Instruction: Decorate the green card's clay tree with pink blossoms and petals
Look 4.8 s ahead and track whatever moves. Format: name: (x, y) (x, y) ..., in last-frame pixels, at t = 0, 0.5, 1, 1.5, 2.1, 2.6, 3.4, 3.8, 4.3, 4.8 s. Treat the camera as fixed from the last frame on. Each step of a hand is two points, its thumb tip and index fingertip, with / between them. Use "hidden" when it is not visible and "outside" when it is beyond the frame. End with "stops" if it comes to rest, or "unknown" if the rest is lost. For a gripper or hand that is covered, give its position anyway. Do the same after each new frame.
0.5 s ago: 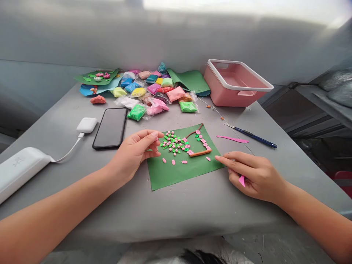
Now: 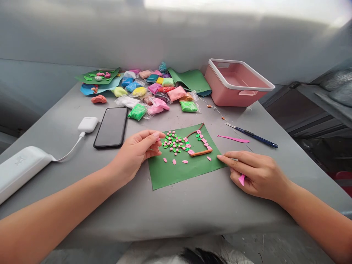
pink plastic sculpting tool: (242, 179) (254, 177) (234, 170) (208, 185) (213, 182) (220, 188) (216, 186) (221, 180) (230, 179) (225, 173)
pink clay petal: hidden hidden hidden (176, 160) (180, 164) (182, 165) (180, 164) (186, 159) (192, 156) (196, 156)
left hand: (163, 132)/(164, 138) (166, 133)/(165, 140) (179, 150)/(175, 142) (184, 164)/(184, 150) (184, 166)/(182, 151) (184, 166)/(173, 155) (185, 171)/(174, 156) (185, 171)/(173, 161) (182, 163)/(182, 158) (181, 150)/(179, 159)
right hand: (234, 166)/(219, 160) (238, 165)/(223, 156) (201, 148)/(187, 147) (182, 167)/(178, 165) (184, 169)/(179, 165) (188, 166)/(183, 170) (185, 170)/(181, 168) (191, 157)/(189, 162) (195, 158)/(195, 159) (197, 154)/(198, 161)

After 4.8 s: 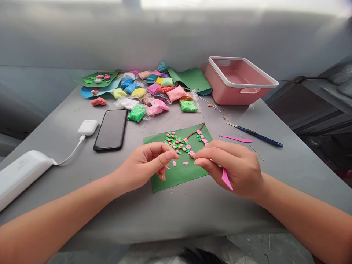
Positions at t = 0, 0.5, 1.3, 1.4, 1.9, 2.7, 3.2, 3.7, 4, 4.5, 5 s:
pink plastic sculpting tool: (225, 177) (222, 178) (221, 176) (221, 176) (222, 179) (224, 180) (224, 176) (223, 171) (228, 164) (223, 166) (223, 169)
pink clay petal: (195, 159) (192, 157) (192, 159) (192, 160) (190, 161) (188, 159) (188, 160) (187, 160) (192, 162) (187, 159) (186, 160)
left hand: (179, 153)/(178, 162) (178, 155)/(179, 153) (166, 138)/(168, 152) (164, 136)/(165, 152) (163, 135)/(165, 149) (163, 135)/(165, 150) (162, 135)/(164, 150) (162, 134)/(165, 150) (162, 133)/(164, 149) (158, 131)/(158, 148) (172, 153)/(170, 147)
right hand: (196, 157)/(197, 164) (198, 157)/(195, 162) (194, 158)/(194, 163) (192, 159)/(195, 164) (192, 160)/(193, 165) (194, 158)/(191, 163) (195, 157)/(191, 163) (191, 159)/(188, 161) (190, 160)/(189, 159) (189, 158)/(188, 163) (189, 160)/(187, 164)

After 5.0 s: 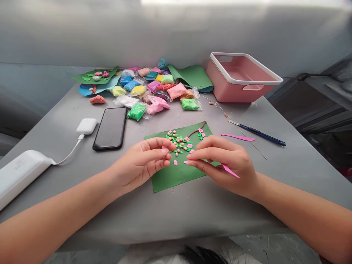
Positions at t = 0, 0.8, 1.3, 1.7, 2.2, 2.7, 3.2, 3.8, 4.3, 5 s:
pink plastic sculpting tool: (227, 169) (222, 178) (214, 193) (213, 193) (213, 195) (225, 203) (223, 203) (221, 197) (215, 195) (189, 199)
pink clay petal: (188, 160) (187, 173) (184, 176) (184, 176) (184, 174) (184, 169) (185, 171) (182, 168) (178, 172) (168, 177)
small lump of pink clay: (164, 150) (160, 173) (158, 168) (159, 167) (157, 167) (158, 168) (159, 168) (157, 166) hidden hidden
left hand: (173, 152)/(171, 147) (189, 175)/(186, 164) (189, 179)/(182, 162) (188, 180)/(182, 159) (190, 176)/(179, 156) (187, 174)/(179, 156) (187, 171)/(180, 156) (188, 168)/(178, 156) (174, 144)/(176, 152) (166, 136)/(170, 145)
right hand: (191, 159)/(189, 164) (186, 170)/(206, 175) (188, 174)/(209, 183) (188, 174)/(208, 183) (187, 172)/(196, 178) (192, 172)/(185, 174) (190, 171)/(186, 176) (189, 170)/(186, 169) (186, 170)/(184, 173) (175, 178)/(174, 180)

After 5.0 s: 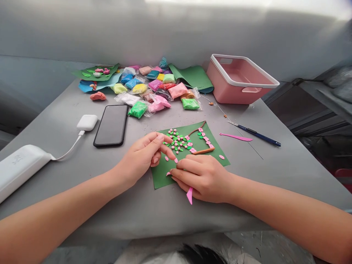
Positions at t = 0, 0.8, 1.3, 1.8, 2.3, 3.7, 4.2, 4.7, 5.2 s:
pink plastic sculpting tool: (190, 194) (190, 202) (193, 202) (207, 200) (222, 192) (286, 134) (271, 144) (258, 141) (248, 145)
pink clay petal: hidden hidden hidden hidden (185, 165) (235, 122) (217, 137) (211, 144) (206, 150)
left hand: (169, 133)/(172, 143) (167, 133)/(171, 143) (167, 151)/(171, 135) (184, 174)/(195, 142) (189, 170)/(183, 153) (171, 131)/(171, 140) (173, 134)/(171, 140) (174, 139)/(168, 139) (172, 136)/(167, 139)
right hand: (176, 175)/(175, 176) (179, 182)/(177, 180) (183, 179)/(175, 176) (180, 178)/(181, 176) (193, 164)/(192, 171) (233, 122)/(230, 126) (220, 138)/(218, 143) (211, 145)/(214, 150) (208, 148)/(208, 155)

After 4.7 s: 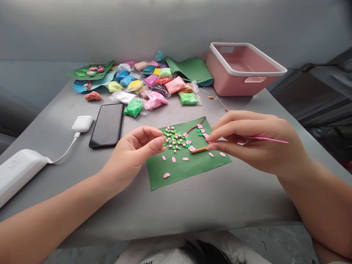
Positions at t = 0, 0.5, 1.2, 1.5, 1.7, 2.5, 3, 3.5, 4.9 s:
pink plastic sculpting tool: (259, 139) (248, 142) (247, 164) (221, 187) (218, 188) (243, 179) (217, 188) (258, 164) (275, 139)
pink clay petal: (207, 143) (202, 150) (204, 158) (195, 160) stops
pink clay petal: hidden hidden hidden hidden hidden hidden (175, 163) (207, 137) (223, 132)
left hand: (167, 139)/(162, 139) (166, 136)/(161, 138) (169, 140)/(164, 143) (168, 138)/(162, 141) (168, 138)/(162, 141) (176, 151)/(171, 144) (184, 172)/(176, 150) (172, 146)/(173, 145) (150, 119)/(152, 123)
right hand: (207, 144)/(210, 149) (204, 147)/(204, 154) (209, 158)/(206, 161) (199, 189)/(197, 165) (198, 196)/(196, 163) (208, 154)/(201, 159) (183, 160)/(177, 167) (208, 139)/(201, 146) (219, 131)/(223, 140)

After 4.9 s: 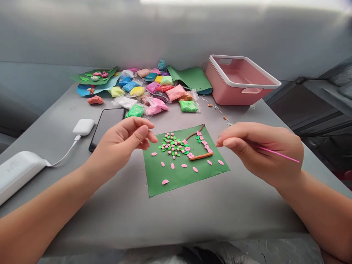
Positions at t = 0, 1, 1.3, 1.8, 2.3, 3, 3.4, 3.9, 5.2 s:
pink plastic sculpting tool: (269, 151) (261, 153) (256, 160) (253, 175) (250, 170) (222, 180) (199, 190) (203, 190) (220, 215)
pink clay petal: (221, 142) (219, 140) (209, 148) (203, 156) (201, 157) (187, 171) (179, 181) (181, 181) (182, 181)
left hand: (152, 126)/(153, 130) (170, 181)/(152, 184) (167, 171)/(161, 176) (164, 164)/(162, 171) (163, 164)/(164, 170) (163, 169)/(155, 178) (164, 167)/(156, 176) (165, 168)/(155, 177) (164, 166)/(158, 173)
right hand: (217, 140)/(221, 150) (218, 140)/(217, 148) (210, 148)/(209, 155) (209, 155)/(204, 161) (205, 157)/(202, 162) (195, 168)/(190, 175) (181, 182)/(182, 185) (184, 186)/(183, 183) (206, 189)/(197, 199)

